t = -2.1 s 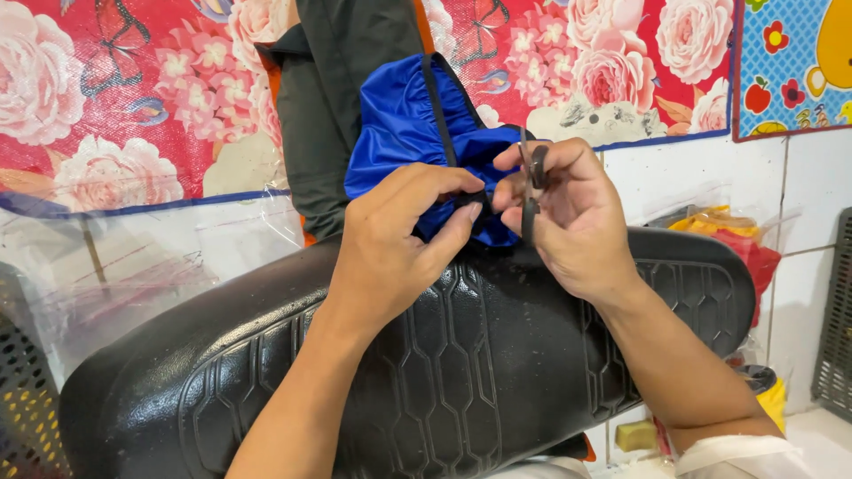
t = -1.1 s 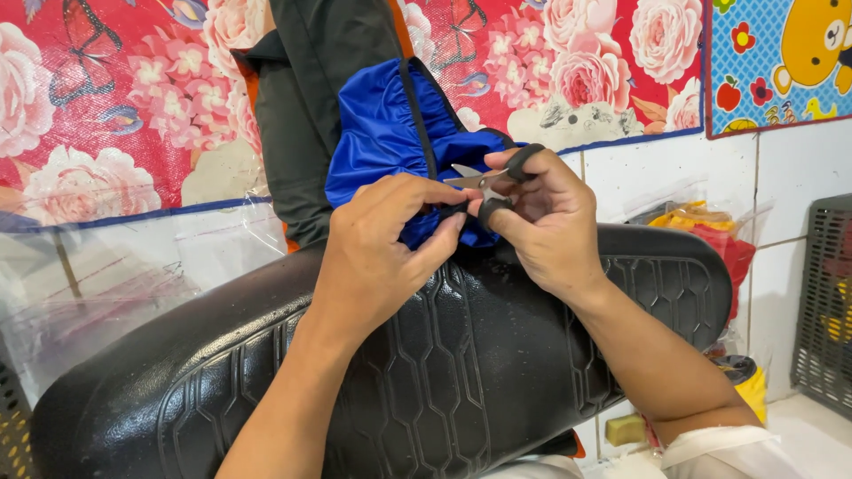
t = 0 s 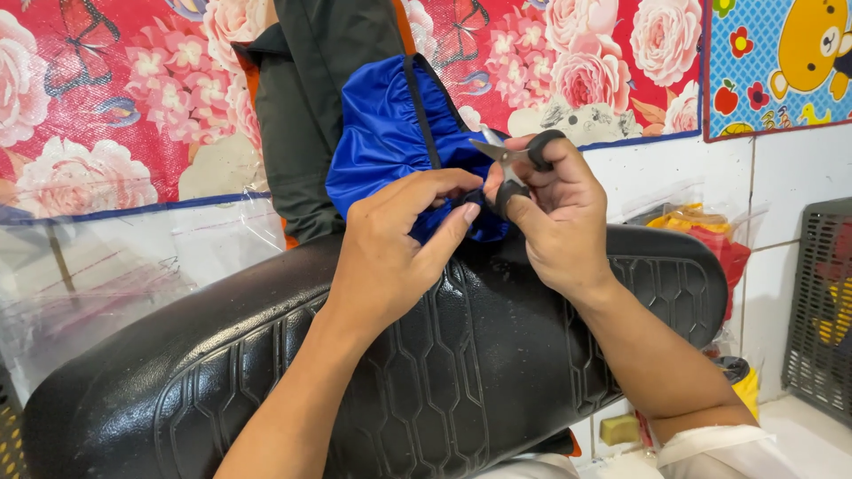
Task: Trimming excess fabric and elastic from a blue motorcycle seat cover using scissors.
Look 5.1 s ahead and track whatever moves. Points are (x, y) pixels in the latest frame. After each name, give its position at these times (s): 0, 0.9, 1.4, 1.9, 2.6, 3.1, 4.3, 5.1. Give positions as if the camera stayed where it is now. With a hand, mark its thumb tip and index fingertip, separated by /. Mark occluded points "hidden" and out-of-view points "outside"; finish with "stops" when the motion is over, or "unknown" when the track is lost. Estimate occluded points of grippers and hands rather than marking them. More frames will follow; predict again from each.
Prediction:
blue seat cover with black elastic: (415, 144) (433, 151) (426, 148) (425, 146) (421, 147) stops
black-handled scissors: (509, 160) (520, 163) (497, 178) (493, 183) (497, 184) (504, 172) (496, 192) (494, 189)
left hand: (468, 214)/(470, 183) (424, 169)/(440, 146) (423, 173)/(445, 160) (425, 185)/(447, 170) (422, 189)/(443, 182) (418, 178)/(433, 168) (425, 194)/(436, 184) (421, 195)/(437, 187)
right hand: (501, 199)/(515, 149) (524, 207)/(548, 156) (521, 212)/(531, 166) (523, 210)/(530, 171) (527, 203)/(535, 177) (528, 205)/(540, 167) (527, 217)/(530, 185) (527, 205)/(534, 184)

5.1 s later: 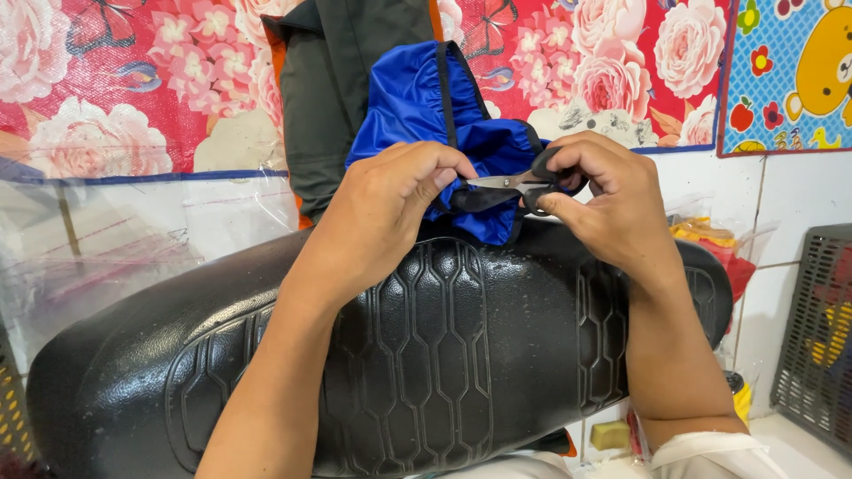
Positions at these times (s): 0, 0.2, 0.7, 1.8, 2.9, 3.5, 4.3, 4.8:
black-handled scissors: (513, 182) (534, 167) (510, 183) (505, 190) (519, 170) (510, 180) stops
left hand: (450, 179)/(467, 171) (447, 170)/(462, 167) (447, 173)/(461, 165) (450, 184)/(459, 178) (437, 161)/(458, 165) (439, 165)/(458, 168) stops
right hand: (543, 200)/(552, 179) (546, 205)/(557, 171) (542, 214)/(548, 175) (540, 207)/(548, 182) (534, 201)/(560, 163) (537, 206)/(553, 169) stops

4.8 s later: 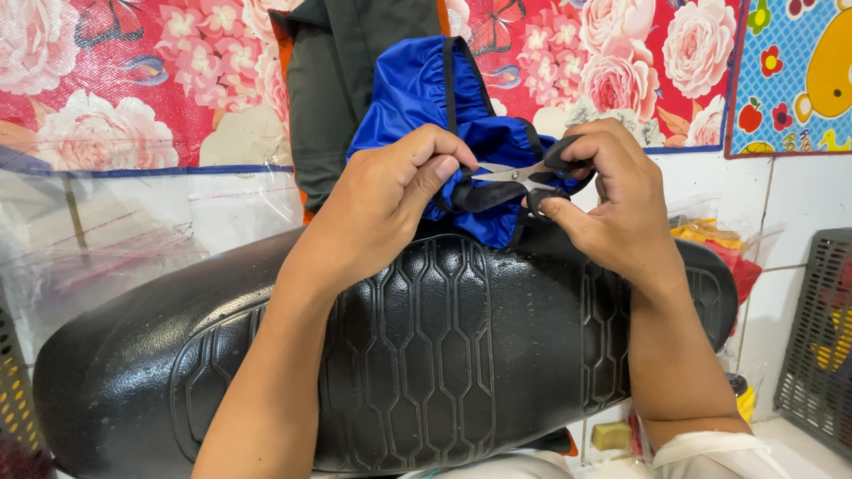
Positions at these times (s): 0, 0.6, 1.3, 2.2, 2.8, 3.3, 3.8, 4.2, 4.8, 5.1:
blue seat cover with black elastic: (450, 136) (449, 134) (447, 132) (450, 134) (451, 137) (451, 136) (451, 135) (451, 134) (473, 147) (470, 151)
black-handled scissors: (519, 174) (516, 175) (512, 173) (527, 159) (519, 175) (517, 177) (515, 177) (516, 174) (631, 92) (631, 85)
left hand: (451, 163)/(464, 166) (444, 164)/(455, 163) (443, 166)/(451, 162) (444, 160)/(457, 155) (444, 155)/(458, 147) (446, 159)/(462, 156) (446, 158)/(464, 158) (446, 159)/(462, 160) (426, 137)/(439, 133) (376, 120)/(384, 104)
right hand: (546, 200)/(563, 165) (546, 199)/(564, 162) (544, 197)/(564, 160) (544, 191)/(572, 155) (541, 206)/(559, 171) (544, 206)/(558, 172) (544, 203)/(558, 171) (549, 194)/(563, 167) (604, 112)/(637, 108) (622, 109)/(630, 109)

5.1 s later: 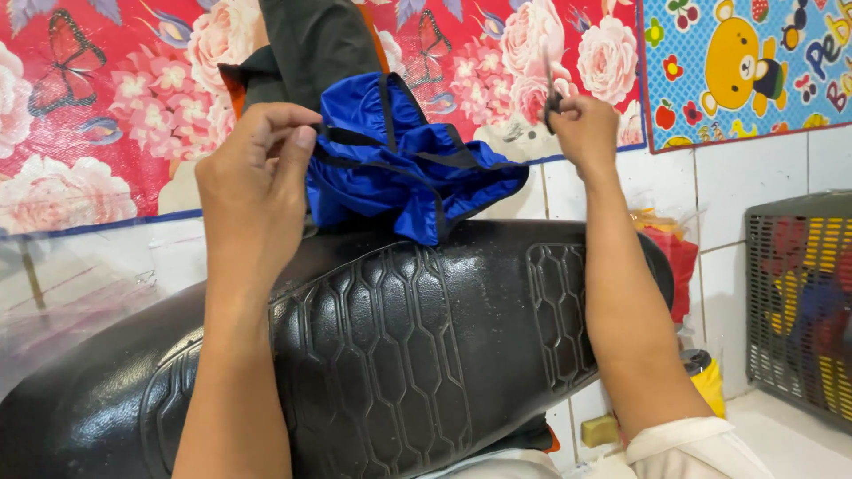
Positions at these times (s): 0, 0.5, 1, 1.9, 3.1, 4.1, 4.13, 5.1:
blue seat cover with black elastic: (399, 157) (393, 173) (404, 178) (390, 173) (390, 169) (383, 186) (381, 187) (400, 189)
black-handled scissors: (551, 96) (501, 135) (489, 140) (442, 159) stops
left hand: (310, 137)/(315, 123) (310, 150)/(314, 115) (383, 177)/(396, 126) (318, 138)/(321, 94) (362, 198)/(386, 139) (377, 199)/(378, 198) (371, 195)/(373, 199) (274, 110)/(268, 101)
right hand: (547, 117)/(554, 116) (514, 117)/(516, 113) (439, 205)/(464, 124) (480, 168)/(480, 152) (477, 186)/(505, 166) (498, 173)/(490, 145) (498, 172)/(489, 145) (572, 165)/(549, 162)

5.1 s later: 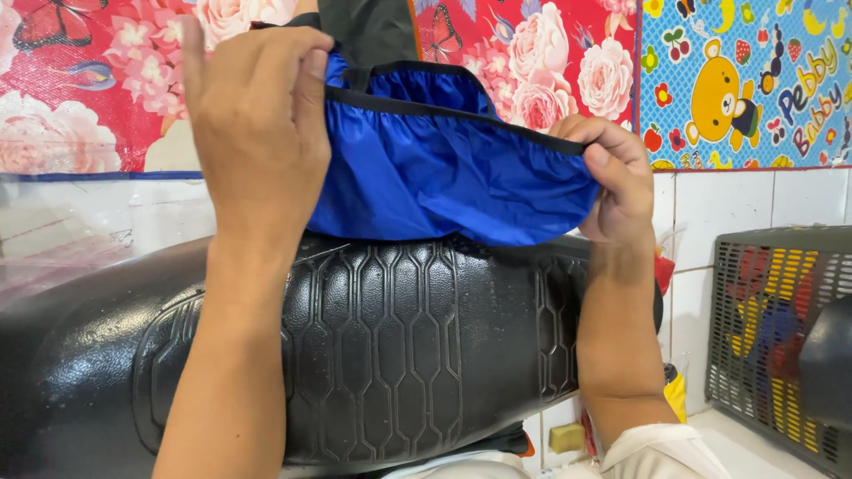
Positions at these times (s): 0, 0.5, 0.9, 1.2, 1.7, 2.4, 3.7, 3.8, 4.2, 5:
blue seat cover with black elastic: (433, 160) (390, 148) (409, 177) (398, 170) (356, 147) (353, 151) (352, 164) (352, 166) (355, 171) (365, 163)
left hand: (330, 63)/(327, 52) (456, 163)/(434, 170) (278, 64)/(277, 122) (280, 40)/(271, 78) (469, 193)/(448, 172) (237, 70)/(228, 90) (433, 199)/(442, 162) (438, 202)/(441, 174) (455, 196)/(451, 182) (442, 199)/(455, 207)
right hand: (590, 157)/(566, 153) (534, 147)/(522, 159) (538, 139)/(541, 158) (535, 146)/(542, 156) (511, 172)/(502, 176) (542, 121)/(571, 121) (478, 180)/(467, 179) (481, 180)/(469, 181) (535, 119)/(524, 118) (500, 133)/(509, 127)

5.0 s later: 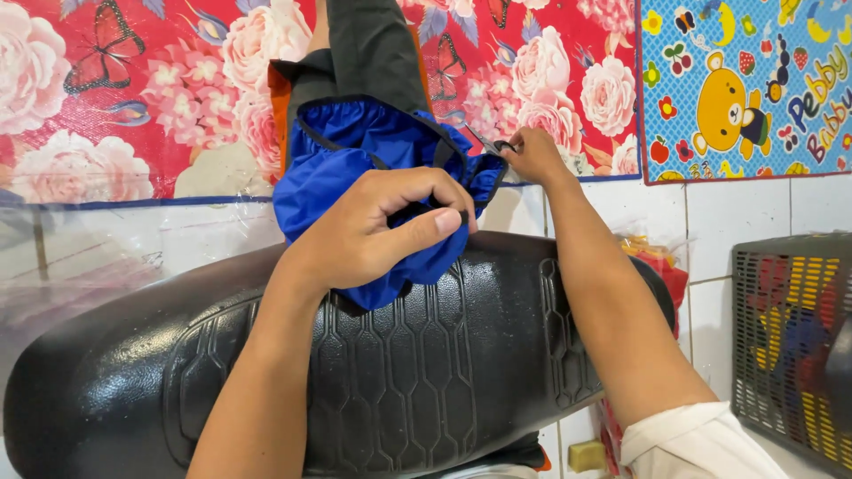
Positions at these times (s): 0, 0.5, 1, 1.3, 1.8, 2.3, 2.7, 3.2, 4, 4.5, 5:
blue seat cover with black elastic: (379, 186) (378, 187) (358, 181) (353, 179) (341, 182) (341, 186) (345, 184) (352, 186) (351, 188) (349, 187) (342, 187)
black-handled scissors: (490, 146) (493, 147) (554, 81) (562, 89) (479, 171) (463, 177) (460, 182) (456, 189) (458, 183) (455, 181) (479, 171)
left hand: (451, 218)/(463, 225) (455, 219)/(457, 214) (433, 176)/(448, 165) (416, 158)/(440, 145) (412, 161)/(431, 159) (419, 167)/(439, 164) (420, 174)/(443, 170) (416, 176)/(445, 176) (416, 173)/(446, 181) (412, 167)/(440, 179) (414, 173)/(431, 184)
right hand: (506, 153)/(514, 147) (513, 162)/(518, 158) (551, 104)/(567, 93) (561, 118)/(575, 94) (508, 210)/(529, 152) (510, 206)/(521, 157) (507, 207)/(517, 162) (502, 206)/(512, 165) (496, 189)/(527, 153) (494, 180)/(524, 154) (523, 196)/(549, 151)

